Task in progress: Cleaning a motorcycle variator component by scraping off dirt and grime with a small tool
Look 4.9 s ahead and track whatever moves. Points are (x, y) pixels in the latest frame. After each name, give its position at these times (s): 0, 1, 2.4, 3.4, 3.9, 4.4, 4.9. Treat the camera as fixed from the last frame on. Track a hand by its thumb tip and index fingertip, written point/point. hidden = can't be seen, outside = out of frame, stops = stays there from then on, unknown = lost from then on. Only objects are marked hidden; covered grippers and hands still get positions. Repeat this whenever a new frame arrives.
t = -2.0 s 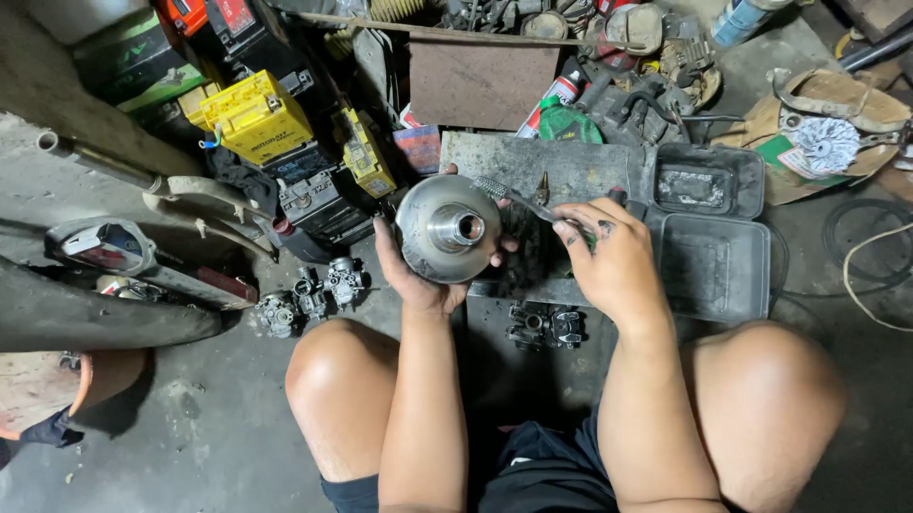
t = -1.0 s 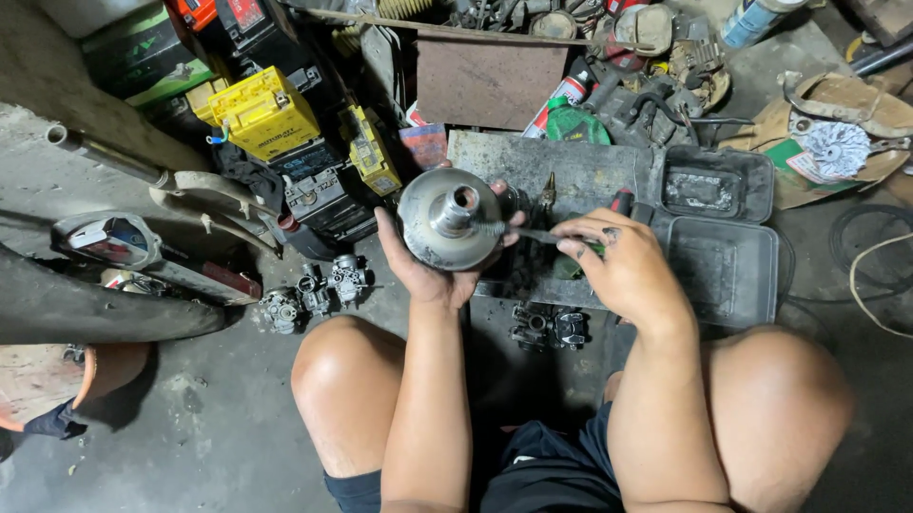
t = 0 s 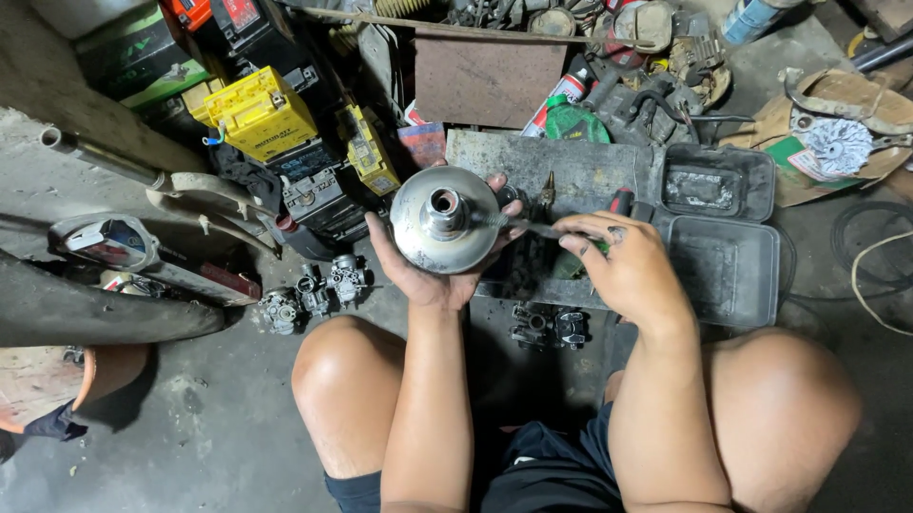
round metal variator pulley with shaft: (445, 218) (441, 217) (444, 223) (447, 222) (469, 232) (466, 231) (483, 241)
dirty toothbrush with green grip: (541, 229) (532, 244) (521, 248) (527, 241) (543, 213) (553, 234) (558, 212)
left hand: (367, 218)/(440, 159) (367, 221)/(426, 168) (376, 227)/(427, 172) (374, 224)/(434, 169) (390, 218)/(469, 174) (387, 214)/(472, 169) (405, 214)/(501, 188)
right hand: (564, 240)/(559, 229) (552, 246)/(543, 239) (541, 255)/(530, 248) (548, 246)/(541, 238) (565, 229)/(559, 221) (579, 241)/(568, 232) (579, 225)/(573, 217)

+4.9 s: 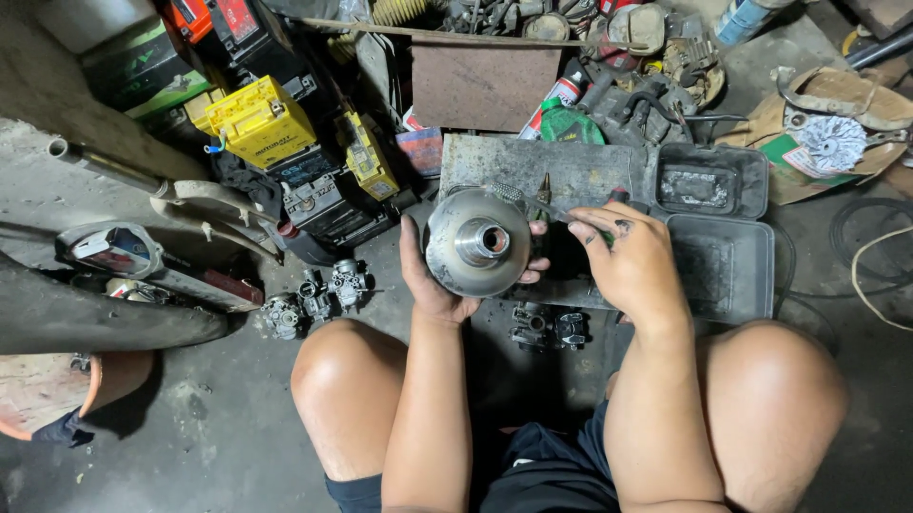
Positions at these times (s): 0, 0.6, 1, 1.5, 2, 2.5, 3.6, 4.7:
round metal variator pulley with shaft: (478, 242) (483, 245) (494, 249) (495, 250) (499, 244) (521, 259) (541, 264) (452, 219)
dirty toothbrush with green grip: (552, 212) (552, 212) (552, 217) (572, 190) (597, 180) (612, 195) (656, 174) (536, 234)
left hand: (400, 218)/(495, 189) (404, 217)/(504, 200) (418, 217)/(518, 212) (422, 214)/(522, 200) (437, 204)/(508, 199) (517, 199)/(539, 210) (558, 325)/(544, 196) (373, 228)/(461, 188)
right hand: (574, 225)/(567, 217) (578, 225)/(571, 218) (576, 227)/(570, 220) (573, 220)/(562, 207) (568, 213)/(572, 201) (574, 209)/(568, 196) (606, 195)/(599, 188) (546, 241)/(534, 225)

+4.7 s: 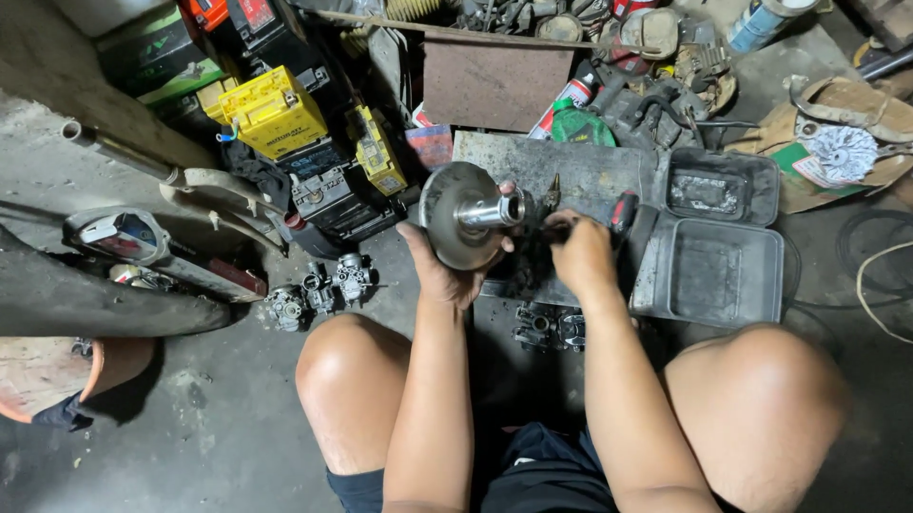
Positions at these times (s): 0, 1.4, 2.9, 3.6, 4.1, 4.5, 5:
round metal variator pulley with shaft: (465, 215) (462, 218) (506, 244) (508, 247) (507, 244) (495, 233) (488, 231)
dirty toothbrush with green grip: (546, 234) (562, 215) (546, 221) (548, 214) (545, 212) (538, 223) (543, 209)
left hand: (387, 222)/(475, 184) (382, 213)/(478, 186) (435, 206)/(526, 226) (427, 205)/(530, 228) (433, 206)/(525, 224) (426, 200)/(518, 214) (419, 207)/(510, 211)
right hand: (555, 241)/(544, 224) (564, 205)/(564, 207) (562, 219)/(564, 222) (572, 215)/(572, 218) (569, 214)/(569, 218) (563, 226)/(557, 231) (565, 219)/(566, 223)

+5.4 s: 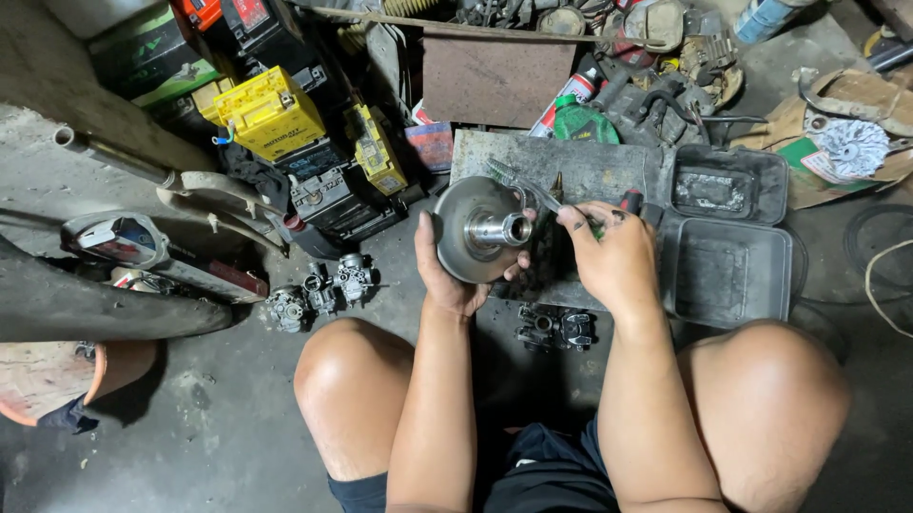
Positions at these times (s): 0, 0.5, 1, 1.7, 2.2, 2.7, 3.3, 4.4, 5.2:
round metal variator pulley with shaft: (478, 229) (464, 225) (457, 223) (448, 224) (434, 224) (434, 229) (441, 225) (451, 227) (479, 238)
dirty toothbrush with green grip: (546, 200) (527, 207) (533, 201) (503, 217) (494, 218) (504, 210) (522, 200) (530, 209) (541, 204)
left hand: (411, 206)/(501, 199) (398, 216)/(473, 193) (394, 225)/(466, 184) (382, 233)/(437, 191) (370, 244)/(432, 174) (363, 241)/(431, 169) (371, 243)/(442, 189) (381, 235)/(456, 188) (410, 241)/(492, 186)
right hand: (567, 211)/(567, 221) (551, 219)/(550, 229) (556, 218)/(558, 230) (522, 227)/(521, 243) (517, 233)/(520, 244) (526, 229)/(531, 238) (541, 219)/(548, 223) (552, 220)/(556, 227) (565, 216)/(562, 228)

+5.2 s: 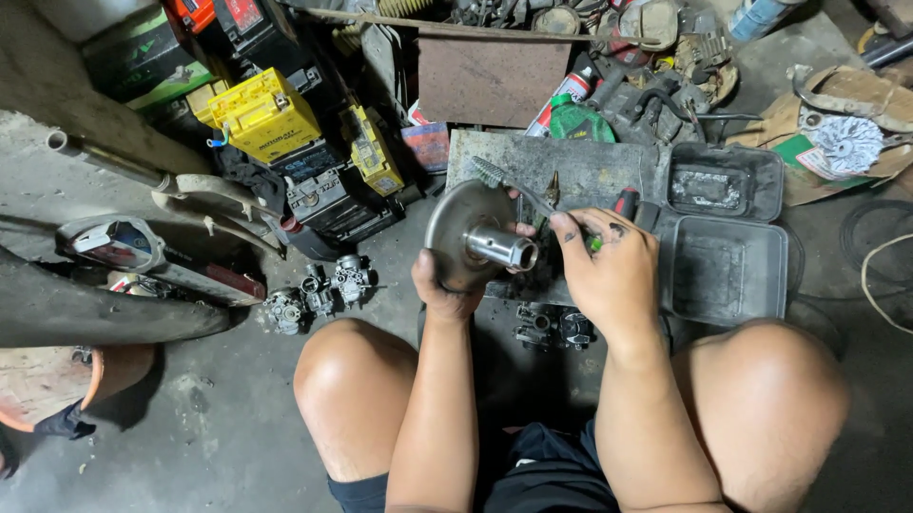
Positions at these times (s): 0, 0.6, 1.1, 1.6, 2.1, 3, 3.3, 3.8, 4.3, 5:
round metal variator pulley with shaft: (474, 238) (471, 238) (467, 240) (469, 240) (473, 238) (467, 235) (466, 232) (461, 231) (442, 223) (444, 221)
dirty toothbrush with green grip: (535, 202) (512, 235) (541, 224) (543, 208) (527, 223) (530, 216) (538, 204) (526, 209) (532, 233) (515, 257)
left hand: (404, 242)/(485, 186) (400, 239)/(482, 184) (393, 242)/(495, 188) (397, 234)/(486, 188) (408, 235)/(497, 187) (403, 238)/(492, 180) (406, 233)/(465, 193) (394, 236)/(467, 175) (369, 227)/(444, 165) (380, 230)/(447, 173)
right hand: (559, 214)/(556, 227) (535, 233)/(532, 241) (562, 225)/(561, 233) (564, 218)/(564, 231) (554, 228)/(550, 236) (549, 226)/(547, 232) (556, 219)/(552, 226) (547, 223)/(545, 230) (556, 238)/(556, 235) (541, 255)/(538, 256)

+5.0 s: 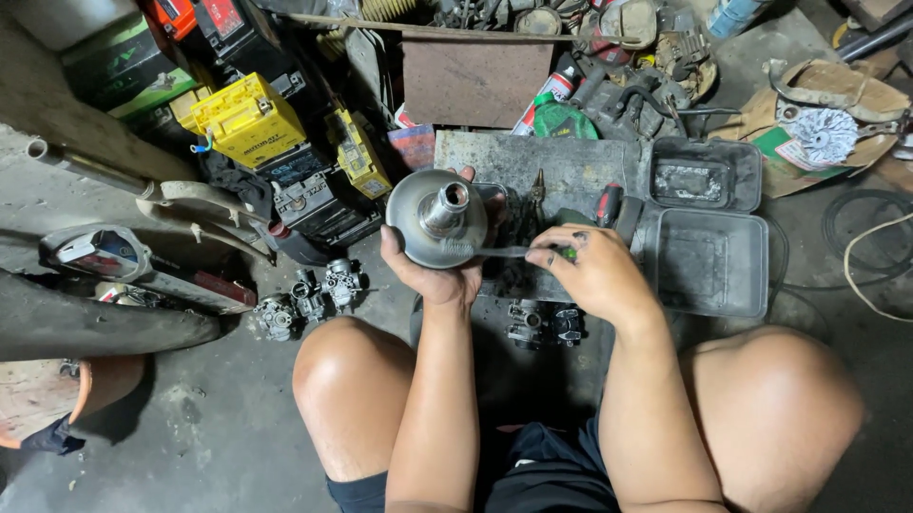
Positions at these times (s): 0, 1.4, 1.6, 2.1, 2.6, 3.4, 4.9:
round metal variator pulley with shaft: (437, 218) (473, 218) (477, 216) (481, 214) (484, 211) (473, 215) (460, 223)
dirty toothbrush with green grip: (508, 252) (542, 217) (535, 224) (548, 212) (535, 225) (525, 237) (542, 213)
left hand: (373, 228)/(437, 170) (417, 210)/(463, 195) (423, 206)/(474, 191) (420, 206)/(472, 196) (427, 201)/(475, 190) (419, 208)/(465, 188) (397, 219)/(467, 178)
right hand: (533, 250)/(530, 251) (556, 226)/(560, 225) (556, 232)/(558, 230) (563, 219)/(566, 221) (558, 230)/(561, 230) (553, 240)/(548, 245) (567, 226)/(564, 227)

